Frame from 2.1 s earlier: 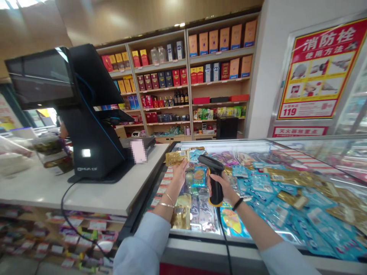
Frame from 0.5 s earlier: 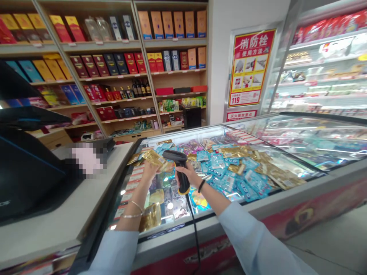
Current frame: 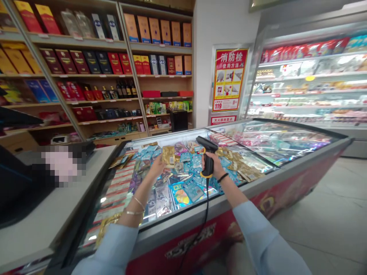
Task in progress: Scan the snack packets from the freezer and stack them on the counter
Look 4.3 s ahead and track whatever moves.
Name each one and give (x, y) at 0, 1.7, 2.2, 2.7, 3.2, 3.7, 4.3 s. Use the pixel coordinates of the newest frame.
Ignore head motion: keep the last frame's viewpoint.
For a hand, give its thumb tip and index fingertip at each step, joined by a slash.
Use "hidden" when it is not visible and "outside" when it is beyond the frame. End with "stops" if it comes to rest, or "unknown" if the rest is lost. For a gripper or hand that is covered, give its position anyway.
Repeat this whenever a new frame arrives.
black barcode scanner: (209, 155) (186, 150) (167, 167) (169, 164) stops
gold snack packet: (169, 157) (203, 164) stops
gold snack packet: hidden hidden hidden hidden hidden (130, 162) (123, 171)
bunch of gold and blue packets: (149, 150) (149, 150) (151, 150) (149, 154) (140, 174) stops
left hand: (168, 162)/(165, 153) (136, 153)/(134, 149) (152, 149)/(151, 145) (159, 160)/(159, 153) (144, 175)/(147, 164) (135, 167)/(132, 161) (126, 175)/(115, 174)
right hand: (206, 153)/(201, 153) (184, 149)/(182, 152) (161, 164)/(165, 168) (164, 162)/(165, 164) stops

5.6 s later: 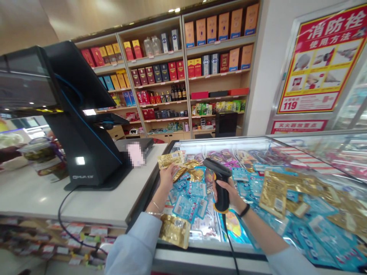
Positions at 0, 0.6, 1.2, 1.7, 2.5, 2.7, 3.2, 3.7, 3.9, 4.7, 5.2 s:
black barcode scanner: (221, 183) (222, 186) (222, 186) (221, 187) (355, 196) outside outside outside outside (255, 173) (219, 187)
gold snack packet: (171, 160) (172, 158) (172, 158) (171, 158) (240, 163) (251, 170) (251, 175) stops
left hand: (175, 163)/(172, 161) (175, 162)/(172, 160) (175, 161)/(172, 160) (174, 162)/(171, 160) (240, 166)/(229, 157) (249, 172)/(242, 163) (244, 174)/(245, 175) (241, 171)/(244, 171) (241, 171)/(244, 171) (166, 159)/(169, 160) (168, 172)/(162, 172)
right hand: (215, 181)/(215, 182) (216, 185)/(214, 182) (216, 185)/(214, 182) (215, 184)/(215, 182) (353, 192)/(333, 187) outside outside outside outside (252, 170)/(245, 170) (214, 183)/(212, 186)

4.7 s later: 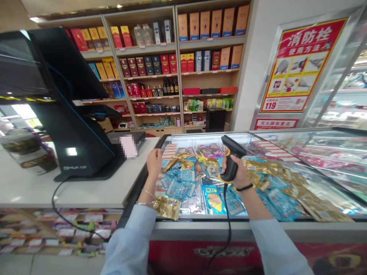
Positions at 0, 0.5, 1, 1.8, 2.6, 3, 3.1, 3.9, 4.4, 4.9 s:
black barcode scanner: (232, 158) (205, 172) (202, 175) (201, 177) (201, 179) (201, 179) (201, 178) (269, 177) (304, 192) (306, 194)
small blue snack packet: (165, 163) (164, 163) (163, 164) (166, 152) (164, 151) (164, 152) (166, 153) (219, 156) (244, 168) (245, 169)
left hand: (159, 150)/(162, 151) (161, 162)/(155, 163) (161, 165)/(152, 163) (164, 155)/(161, 147) (162, 155)/(163, 149) (162, 155)/(163, 149) (163, 156)/(164, 150) (215, 158)/(217, 153) (247, 175)/(244, 166) (250, 177)/(245, 167)
right hand: (230, 156)/(226, 156) (201, 169)/(199, 171) (198, 171)/(197, 173) (196, 176)/(197, 176) (195, 177)/(195, 177) (196, 176)/(197, 175) (196, 176)/(197, 174) (265, 172)/(259, 172) (304, 185)/(293, 185) (304, 188)/(293, 186)

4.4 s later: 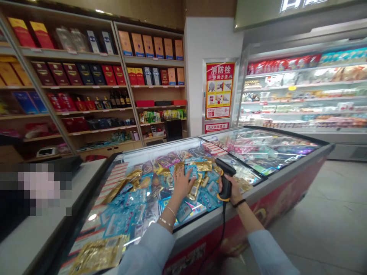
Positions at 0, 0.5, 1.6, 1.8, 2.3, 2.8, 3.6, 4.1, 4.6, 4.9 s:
black barcode scanner: (226, 179) (227, 180) (160, 178) (158, 181) (151, 190) (151, 191) (152, 190) (156, 187) (195, 177) (225, 170)
gold snack packet: (115, 192) (115, 192) (115, 192) (116, 188) (113, 184) (106, 180) (105, 181) (110, 182) (162, 175) (190, 172)
left hand: (194, 177)/(192, 170) (196, 178)/(193, 170) (115, 191)/(111, 184) (117, 193)/(110, 191) (112, 189)/(108, 179) (104, 185)/(97, 179) (105, 185)/(96, 178) (111, 184)/(102, 177) unknown
right hand: (224, 174)/(220, 176) (224, 176)/(221, 177) (155, 176)/(157, 180) (152, 180)/(154, 182) (144, 192)/(148, 193) (144, 192)/(146, 192) (145, 191)/(149, 191) (150, 186)/(152, 187) (192, 172)/(190, 172) (222, 167)/(218, 169)

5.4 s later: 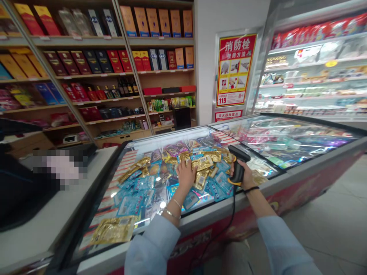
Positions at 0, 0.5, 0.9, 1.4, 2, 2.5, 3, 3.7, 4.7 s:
black barcode scanner: (239, 164) (244, 166) (228, 161) (172, 167) (163, 172) (164, 173) (162, 174) (161, 175) (160, 177)
gold snack packet: (201, 163) (204, 172) (198, 172) stops
gold snack packet: (132, 170) (132, 170) (132, 170) (132, 170) (134, 170) (133, 172) (127, 171) (126, 170) (120, 164)
left hand: (195, 167)/(191, 161) (201, 168)/(194, 159) (182, 155)/(173, 148) (111, 171)/(108, 168) (127, 177)/(122, 177) (130, 179)/(122, 178) (126, 176)/(122, 172) (121, 171)/(121, 170) (115, 168)/(115, 166)
right hand: (237, 161)/(233, 163) (241, 164)/(237, 165) (226, 159)/(221, 159) (167, 164)/(168, 167) (158, 170)/(158, 172) (157, 172)/(158, 174) (156, 173)/(157, 174) (155, 174)/(157, 177) (153, 177)/(155, 177)

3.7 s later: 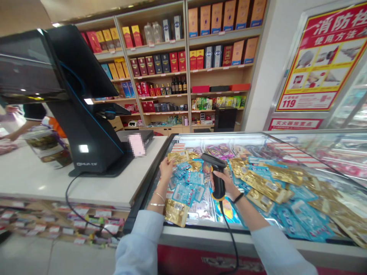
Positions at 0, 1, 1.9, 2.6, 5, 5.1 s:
black barcode scanner: (217, 175) (218, 176) (219, 179) (299, 182) (337, 179) (312, 171)
gold snack packet: (178, 158) (177, 152) (181, 159) (220, 159) (243, 176) (243, 176)
left hand: (175, 159)/(173, 157) (172, 154)/(172, 153) (177, 160)/(177, 159) (215, 156)/(214, 154) (220, 151)/(220, 143) (204, 146)/(204, 139)
right hand: (212, 172)/(212, 175) (212, 174)/(211, 175) (214, 177)/(212, 176) (295, 179)/(286, 174) (332, 171)/(321, 172) (308, 166)/(297, 165)

